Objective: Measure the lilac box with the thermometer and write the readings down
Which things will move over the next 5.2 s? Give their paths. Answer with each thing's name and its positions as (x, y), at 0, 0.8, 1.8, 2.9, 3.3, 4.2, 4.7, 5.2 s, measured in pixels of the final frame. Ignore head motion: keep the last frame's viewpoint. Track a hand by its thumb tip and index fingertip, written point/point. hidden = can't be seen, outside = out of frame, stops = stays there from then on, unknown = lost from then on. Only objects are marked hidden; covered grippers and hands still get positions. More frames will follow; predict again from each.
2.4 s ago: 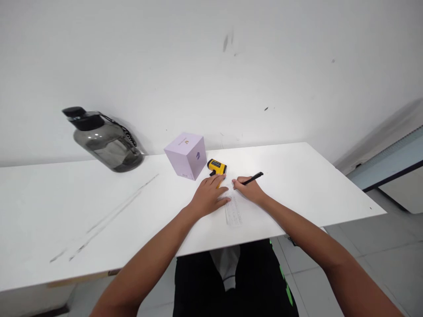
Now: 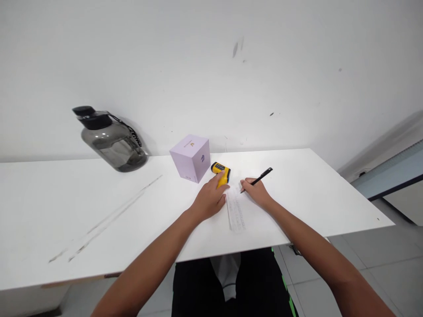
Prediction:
yellow infrared thermometer: (222, 173) (221, 178) (221, 177) (221, 177) (221, 177) (222, 177) (218, 177) (234, 175)
black pen: (258, 180) (258, 182) (258, 183) (259, 184) (259, 184) (243, 174) (247, 166) (253, 175)
left hand: (224, 195)/(228, 188) (222, 191)/(216, 173) (223, 191)/(216, 174) (222, 191)/(219, 175) (223, 192)/(219, 175) (222, 192)/(220, 176) (220, 191)/(214, 174) (226, 197)/(227, 182)
right hand: (241, 182)/(244, 192) (240, 181)/(241, 191) (240, 181)/(240, 191) (241, 177)/(238, 187) (241, 177)/(237, 188) (253, 174)/(252, 168) (255, 172)/(259, 166) (254, 174)/(258, 158)

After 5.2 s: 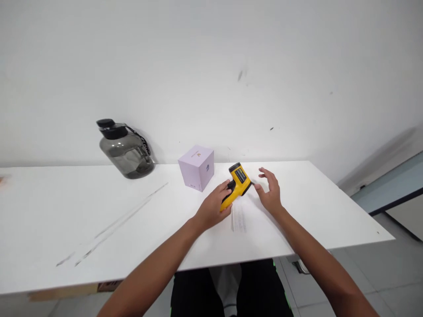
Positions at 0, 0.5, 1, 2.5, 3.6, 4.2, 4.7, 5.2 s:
yellow infrared thermometer: (237, 184) (231, 179) (230, 187) (242, 177) stops
lilac box: (197, 167) (197, 167) (197, 169) (207, 169) (201, 167) stops
left hand: (230, 205)/(231, 191) (224, 200)/(219, 185) (206, 182)/(186, 171) (212, 185)/(194, 173) (209, 183)/(188, 172) stops
right hand: (256, 183)/(260, 169) (227, 189)/(220, 174) (221, 192)/(221, 188) (233, 182)/(236, 181) stops

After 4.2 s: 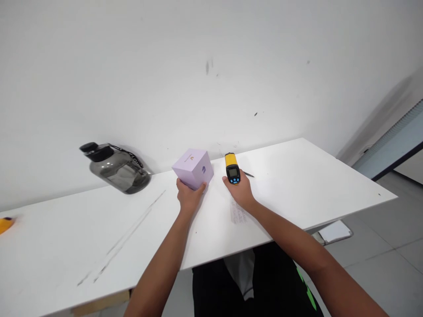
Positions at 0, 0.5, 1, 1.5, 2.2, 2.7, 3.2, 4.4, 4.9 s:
yellow infrared thermometer: (232, 169) (231, 170) (231, 170) (211, 192) stops
black pen: (247, 173) (247, 173) (247, 173) (247, 173) (237, 170) (240, 173) (246, 179) stops
left hand: (204, 183)/(180, 176) (204, 183)/(181, 176) (205, 183)/(181, 176) (200, 180)/(172, 175) (233, 204)/(231, 194) (236, 205)/(231, 191) (237, 205)/(233, 200) stops
right hand: (225, 177)/(229, 175) (224, 178)/(229, 176) (223, 178)/(228, 176) (216, 203)/(213, 186) (243, 171)/(245, 171) (242, 177)/(247, 180) (237, 184)/(243, 192) (238, 185)/(248, 192) (238, 184)/(247, 192)

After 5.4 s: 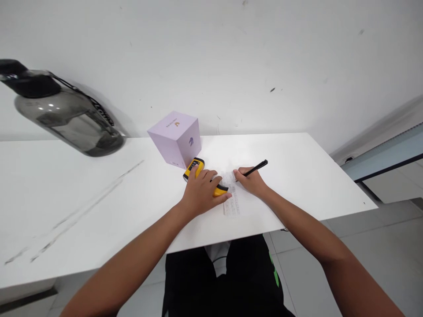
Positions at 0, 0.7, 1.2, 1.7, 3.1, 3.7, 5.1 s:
yellow infrared thermometer: (202, 175) (212, 185) (212, 184) (214, 185) (211, 181) (210, 169) (218, 167)
black pen: (252, 170) (260, 171) (253, 159) (254, 142) (234, 157) (249, 163) (249, 163)
lilac box: (175, 138) (175, 138) (175, 138) (175, 138) (175, 138) (175, 138) (193, 147)
left hand: (229, 194)/(223, 182) (216, 178)/(213, 166) (207, 171)/(202, 155) (210, 174)/(202, 158) (204, 170)/(203, 160) (200, 171)/(197, 157) (199, 162)/(186, 150)
right hand: (234, 171)/(242, 182) (252, 158)/(250, 158) (258, 161)/(255, 156) (252, 157)/(251, 158) (238, 171)/(234, 159) (218, 186)/(217, 161) (206, 176)/(211, 172)

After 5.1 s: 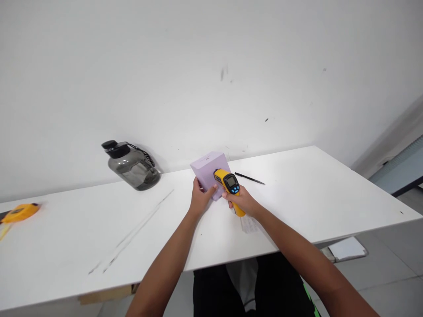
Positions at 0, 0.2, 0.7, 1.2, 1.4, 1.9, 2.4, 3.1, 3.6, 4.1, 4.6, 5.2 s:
yellow infrared thermometer: (230, 187) (230, 187) (230, 186) (231, 186) (231, 186) (240, 173) (238, 175) (242, 176) (243, 177) (237, 179) (219, 198) (215, 201)
lilac box: (210, 173) (211, 173) (211, 175) (212, 174) (212, 175) (206, 172) (200, 170) (200, 171) (200, 170) (200, 170) (195, 169) (195, 169)
left hand: (216, 185)/(205, 176) (216, 185)/(206, 177) (216, 186)/(207, 176) (216, 186)/(207, 176) (216, 186)/(207, 177) (214, 184)/(195, 175) (211, 183)/(191, 176) (212, 183)/(192, 176) (212, 183)/(191, 176) (212, 184)/(191, 176) (207, 182)/(187, 176) (207, 182)/(186, 176)
right hand: (221, 195)/(225, 192) (222, 196)/(224, 192) (222, 196)/(224, 193) (222, 196)/(225, 195) (222, 196)/(224, 193) (231, 181)/(239, 181) (230, 183)/(238, 182) (232, 180)/(238, 179) (232, 180)/(238, 179) (229, 185)/(232, 180) (224, 212)/(219, 194) (218, 213)/(215, 199)

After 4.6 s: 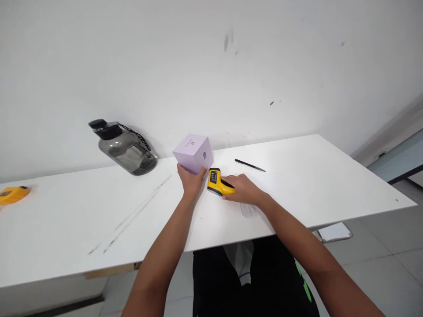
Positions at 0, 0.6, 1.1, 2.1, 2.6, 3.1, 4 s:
black pen: (250, 165) (250, 165) (248, 164) (266, 174) (263, 174) stops
left hand: (206, 168)/(185, 161) (206, 168)/(184, 161) (207, 169)/(180, 158) (244, 197)/(240, 184) stops
right hand: (224, 198)/(218, 180) (218, 198)/(214, 185) (252, 166)/(251, 166) (250, 167)/(248, 182) (246, 175)/(256, 183) stops

